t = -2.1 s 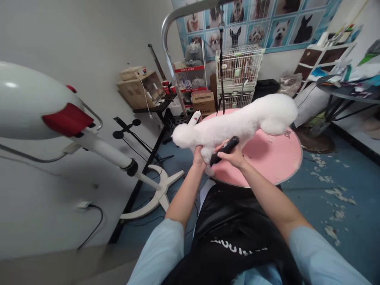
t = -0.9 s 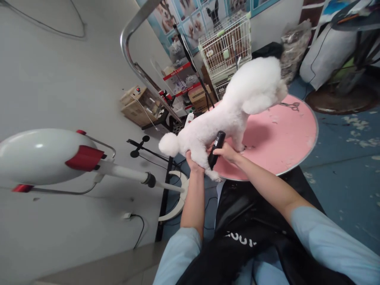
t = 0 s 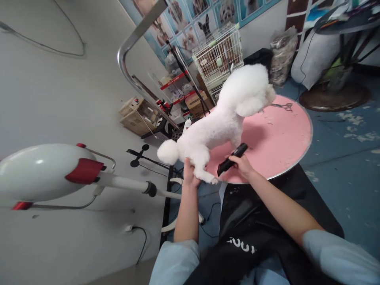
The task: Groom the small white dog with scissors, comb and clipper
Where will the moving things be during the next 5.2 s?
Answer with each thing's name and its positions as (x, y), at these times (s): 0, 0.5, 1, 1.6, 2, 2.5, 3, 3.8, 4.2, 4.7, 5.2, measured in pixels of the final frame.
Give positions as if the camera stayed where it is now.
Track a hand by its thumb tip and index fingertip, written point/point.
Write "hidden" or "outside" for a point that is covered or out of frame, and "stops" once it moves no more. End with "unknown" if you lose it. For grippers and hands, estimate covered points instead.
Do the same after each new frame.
small white dog: (217, 127) (214, 128) (214, 130) (207, 135) (207, 136) (209, 136) (208, 137) (209, 134) stops
black and white hair clipper: (233, 158) (219, 149) (226, 155) (201, 172) (192, 179) (185, 183) (187, 184) (192, 185) (201, 183) (199, 181) (206, 168)
left hand: (188, 156)/(196, 154) (186, 165)/(186, 161) (175, 164)/(175, 161) (168, 166)/(164, 166) (168, 169)/(162, 169) (168, 172)/(160, 175) (168, 173)/(161, 175) (169, 175)/(161, 176) (168, 175)/(160, 176) (168, 178)/(160, 179) (174, 180)/(168, 180)
right hand: (228, 158)/(231, 156) (218, 150)/(221, 145) (216, 158)/(219, 150) (194, 177)/(199, 168) (185, 180)/(187, 172) (188, 183)/(182, 174) (188, 186)/(183, 177) (193, 183)/(189, 176) (196, 178)/(194, 174) (198, 176)/(193, 169) (204, 169)/(201, 163)

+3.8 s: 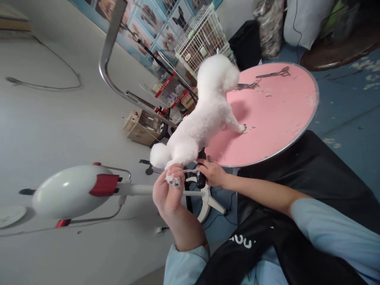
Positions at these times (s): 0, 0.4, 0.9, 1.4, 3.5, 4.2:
black and white hair clipper: (201, 177) (206, 172) (205, 171) (209, 158) (250, 92) (255, 109)
left hand: (172, 170)/(164, 172) (171, 170)/(163, 172) (172, 173)/(164, 175) (179, 174)/(173, 175) (194, 152)/(197, 148) (188, 149)/(192, 147)
right hand: (201, 175)/(195, 169) (201, 168)/(197, 165) (203, 166)/(197, 161) (208, 159)/(204, 154) (240, 91)/(244, 92) (247, 110)/(253, 106)

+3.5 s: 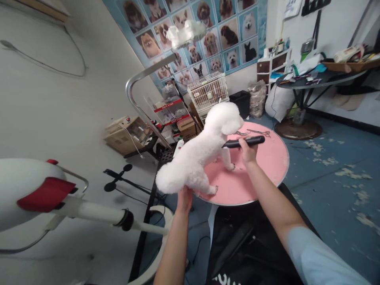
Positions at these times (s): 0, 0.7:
black and white hair clipper: (245, 142) (246, 156)
right hand: (238, 139)/(240, 141) (241, 155)/(245, 153)

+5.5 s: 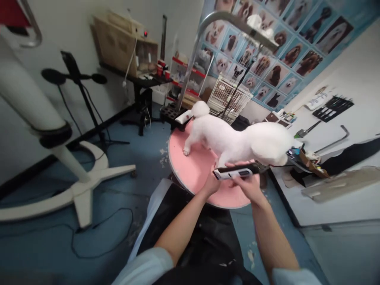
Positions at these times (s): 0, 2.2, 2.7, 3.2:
small white dog: (235, 142) (225, 137) (233, 142) (241, 148)
black and white hair clipper: (236, 171) (231, 180) stops
left hand: (225, 175)/(222, 167) (223, 155)/(221, 150) unknown

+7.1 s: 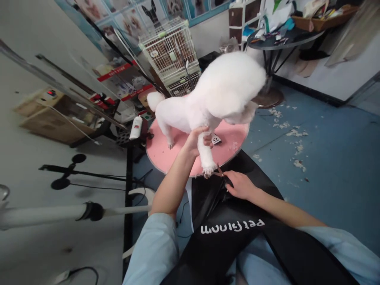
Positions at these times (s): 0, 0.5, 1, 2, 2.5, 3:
small white dog: (205, 107) (208, 106) (209, 106) (207, 107) (208, 113) (209, 125)
curved steel grooming scissors: (224, 177) (222, 173) (222, 166) (230, 161) (234, 167) (210, 185)
left hand: (210, 128)/(207, 132) (210, 126)/(206, 133) (212, 127)/(210, 130) (215, 128)/(213, 130) (217, 135)/(213, 136) (215, 143)/(212, 141)
right hand: (228, 184)/(222, 176) (226, 181)/(220, 172) (231, 173)/(225, 165) (248, 163)/(239, 156) (248, 175)/(239, 170) (203, 198)/(208, 188)

